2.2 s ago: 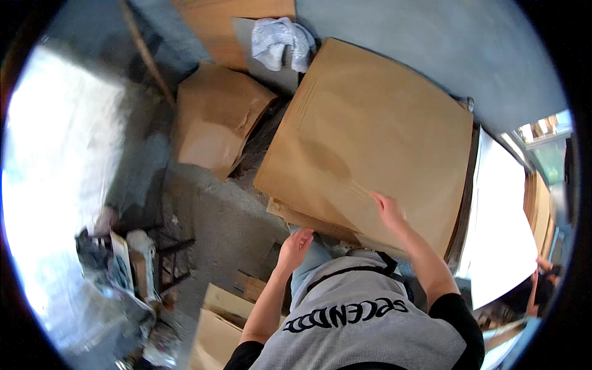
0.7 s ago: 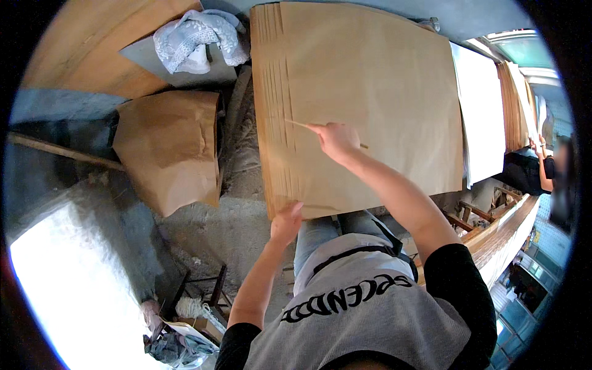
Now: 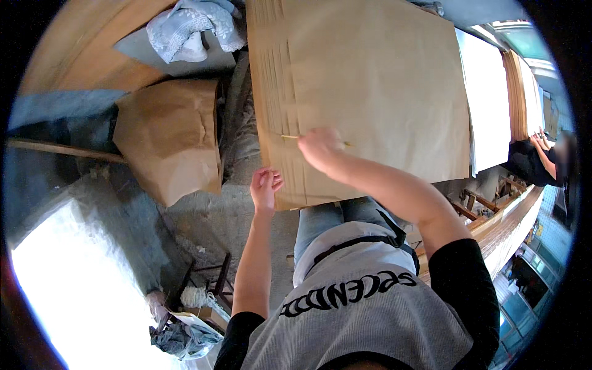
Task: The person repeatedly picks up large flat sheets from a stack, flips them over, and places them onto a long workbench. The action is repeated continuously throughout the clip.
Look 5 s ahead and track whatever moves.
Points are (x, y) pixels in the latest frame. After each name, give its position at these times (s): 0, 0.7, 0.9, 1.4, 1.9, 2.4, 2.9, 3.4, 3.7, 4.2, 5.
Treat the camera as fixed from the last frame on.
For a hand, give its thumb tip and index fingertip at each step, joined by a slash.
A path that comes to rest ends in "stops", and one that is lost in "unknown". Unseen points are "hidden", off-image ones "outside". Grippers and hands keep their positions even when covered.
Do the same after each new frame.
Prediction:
thin wooden stick: (314, 140) (336, 138) (332, 140) (333, 144) (338, 149) (386, 154) (422, 191) (424, 180) (434, 155) (444, 191) (469, 179)
bunch of brown paper sheets: (370, 97) (375, 94) (375, 91) (373, 92) (371, 96) (378, 111) (390, 105) (374, 88) (375, 89) (373, 97) (380, 99)
left hand: (269, 173)/(268, 170) (309, 170)/(301, 166) (312, 170)/(307, 172) (303, 172)/(298, 170) (288, 156)/(284, 151) (311, 208)/(314, 192) (353, 175)/(356, 176) (345, 195)/(345, 197) (334, 175)/(335, 180) (352, 190)/(353, 193) (332, 195)/(333, 198)
right hand: (312, 147)/(314, 150) (341, 144)/(341, 136) (339, 148)/(340, 138) (337, 149)/(334, 138) (339, 150)/(329, 140) (389, 167)/(387, 165) (414, 186)/(413, 195) (424, 181)/(422, 183) (430, 159)/(430, 165) (441, 173)/(441, 179) (465, 178)/(465, 178)

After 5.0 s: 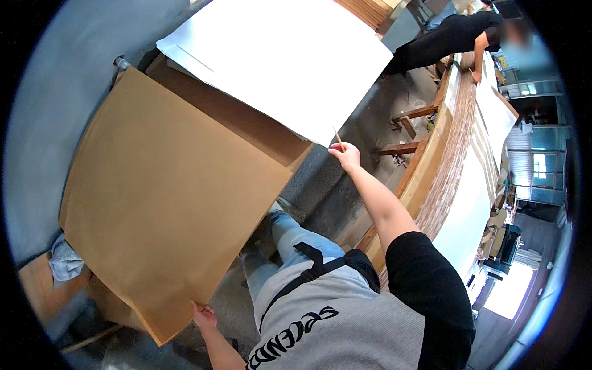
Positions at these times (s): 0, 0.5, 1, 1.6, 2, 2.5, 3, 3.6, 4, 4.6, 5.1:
thin wooden stick: (341, 145) (353, 148) (243, 153) (178, 297) (210, 281) (288, 170) (295, 158) (305, 155) (298, 174) (288, 202) (281, 209)
bunch of brown paper sheets: (166, 194) (171, 193) (151, 209) (146, 283) (242, 233) (236, 248) (156, 303) (162, 298) (152, 298) (124, 297) (111, 288)
large white paper sheet: (282, 55) (287, 59) (235, 79) (145, 220) (140, 220) (154, 210) (162, 218) (171, 218) (173, 218) (174, 217) (178, 215)
left hand: (189, 302)/(197, 300) (194, 304)/(200, 302) (207, 290)/(211, 285) (212, 285)/(215, 282) (211, 290)/(215, 286) (198, 311)/(204, 307) (206, 304)/(211, 305) (202, 306)/(206, 304) (200, 305)/(205, 305) (196, 304)/(204, 303) (193, 322)/(201, 322)
right hand: (332, 151)/(335, 150) (339, 129)/(340, 129) (243, 156)/(243, 167) (180, 302)/(184, 296) (204, 286)/(209, 283) (274, 158)/(276, 161) (281, 150)/(283, 153) (294, 149)/(295, 153) (303, 155)/(302, 156) (274, 199)/(280, 205) (270, 210)/(278, 217)

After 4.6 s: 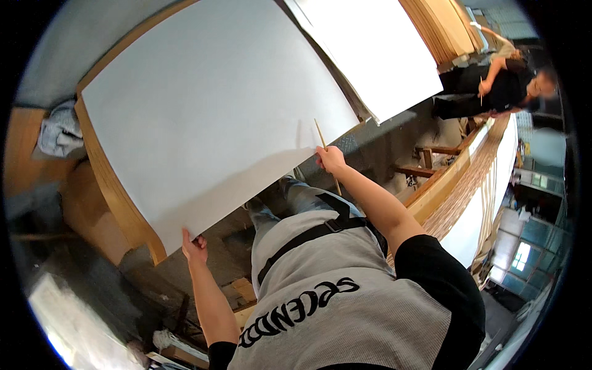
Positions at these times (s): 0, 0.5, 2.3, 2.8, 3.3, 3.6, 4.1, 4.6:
thin wooden stick: (327, 157) (322, 159) (507, 317) (456, 307) (399, 288) (388, 271) stops
bunch of brown paper sheets: (109, 185) (106, 160) (547, 239) (520, 295) (490, 234) (468, 226) stops
large white paper sheet: (217, 120) (223, 121) hidden hidden (461, 271) (445, 256) (442, 262) (445, 255)
left hand: (183, 229)/(192, 231) (173, 246)/(182, 249) unknown
right hand: (317, 149)/(318, 158) (312, 155)/(316, 165) (520, 323)/(521, 316) outside (410, 298)/(394, 298) (395, 283)/(386, 283) (394, 277)/(384, 277) (395, 278)/(385, 277)

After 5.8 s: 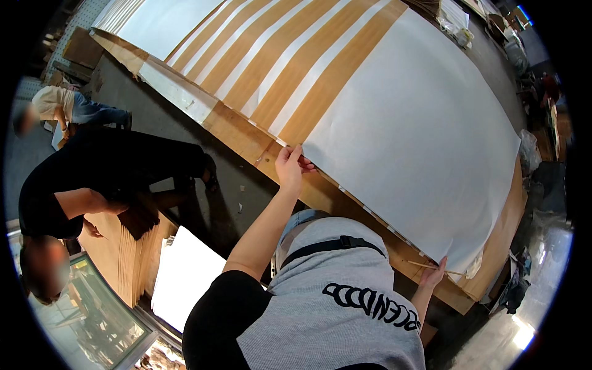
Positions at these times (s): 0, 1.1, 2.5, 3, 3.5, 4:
bunch of brown paper sheets: (340, 74) (344, 66) (353, 69) (363, 69) (382, 73) (428, 112)
large white paper sheet: (421, 139) (429, 132) (427, 166) (436, 172) (443, 174) (458, 185)
left hand: (299, 146)/(300, 154) (297, 148)/(298, 156) (347, 191)/(352, 188) (346, 188)/(350, 187) (341, 186)/(346, 185) (336, 180)/(340, 179)
right hand: (448, 258)/(445, 251) (446, 257)/(444, 250) (440, 256)/(436, 254) (444, 259)/(437, 256) (438, 259)/(431, 258) (441, 264)/(431, 264)

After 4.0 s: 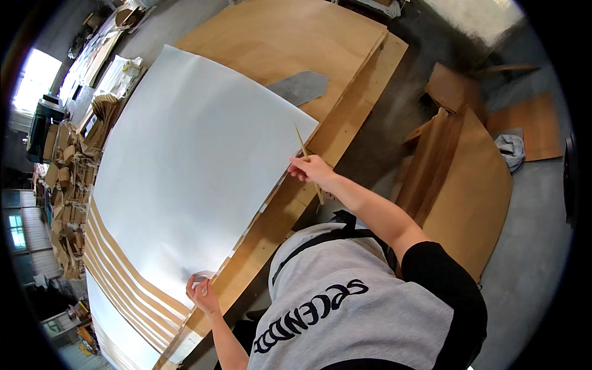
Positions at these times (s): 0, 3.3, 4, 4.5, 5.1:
thin wooden stick: (309, 164) (482, 170) (484, 178) (479, 185) (483, 198)
left hand: (209, 284)/(207, 283) (525, 46)/(528, 51) (478, 111)/(475, 113) (464, 122)/(467, 128) (457, 116)/(459, 125)
right hand: (293, 157)/(294, 170) (483, 166)/(484, 164) (485, 174)/(485, 171) (481, 182)/(482, 181) (485, 190)/(483, 192)

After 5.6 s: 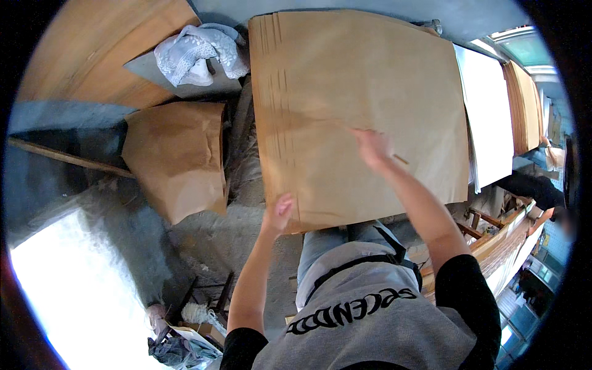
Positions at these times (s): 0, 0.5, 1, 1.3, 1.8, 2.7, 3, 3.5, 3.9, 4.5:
thin wooden stick: (372, 142) (349, 141) (378, 152) (399, 211) (433, 215) (441, 193) (435, 195) (429, 196) (425, 207) (440, 205)
bunch of brown paper sheets: (365, 118) (369, 117) (373, 139) (378, 137) (398, 123) (377, 114) (384, 133) (385, 129) (373, 119) (368, 123)
left hand: (288, 207)/(289, 198) (278, 173)/(275, 168) (286, 199)/(291, 195) (334, 230)/(337, 219) (345, 204)/(350, 206) (329, 205)/(330, 207) (331, 204)/(335, 205) (327, 203)/(331, 203) (339, 223)/(340, 220) (339, 206)/(343, 210)
right hand: (358, 138)/(349, 130) (345, 140)/(334, 130) (379, 157)/(375, 152) (393, 213)/(394, 214) (436, 196)/(431, 204) (435, 183)/(435, 190) (432, 184)/(431, 190) (429, 181)/(424, 186) (425, 198)/(422, 205) (439, 189)/(438, 197)

